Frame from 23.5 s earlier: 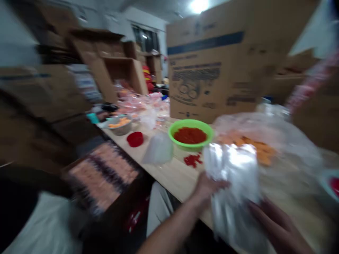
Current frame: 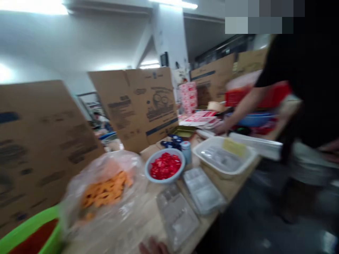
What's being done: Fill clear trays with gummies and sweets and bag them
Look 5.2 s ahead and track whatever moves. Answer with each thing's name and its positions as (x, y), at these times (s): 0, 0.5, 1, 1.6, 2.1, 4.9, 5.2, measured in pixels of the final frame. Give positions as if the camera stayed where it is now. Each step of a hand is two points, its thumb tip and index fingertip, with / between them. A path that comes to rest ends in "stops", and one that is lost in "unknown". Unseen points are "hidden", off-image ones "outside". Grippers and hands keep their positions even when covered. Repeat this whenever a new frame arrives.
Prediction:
clear compartment tray: (132, 234) hidden hidden outside outside outside outside
handful of orange heart gummies: hidden hidden hidden hidden hidden (129, 194) outside

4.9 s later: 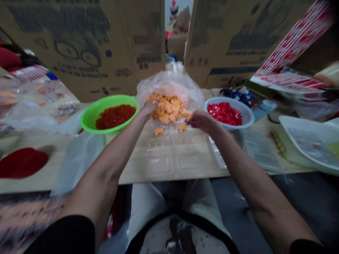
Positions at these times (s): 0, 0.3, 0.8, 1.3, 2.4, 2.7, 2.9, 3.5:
handful of orange heart gummies: hidden (148, 146) (154, 165) (157, 170) (154, 172) stops
handful of orange heart gummies: (188, 116) (175, 154) (165, 167) (163, 168) stops
right hand: (191, 119)/(189, 118) (176, 151)/(176, 155) (176, 171)/(168, 168) (172, 186)/(161, 176) unknown

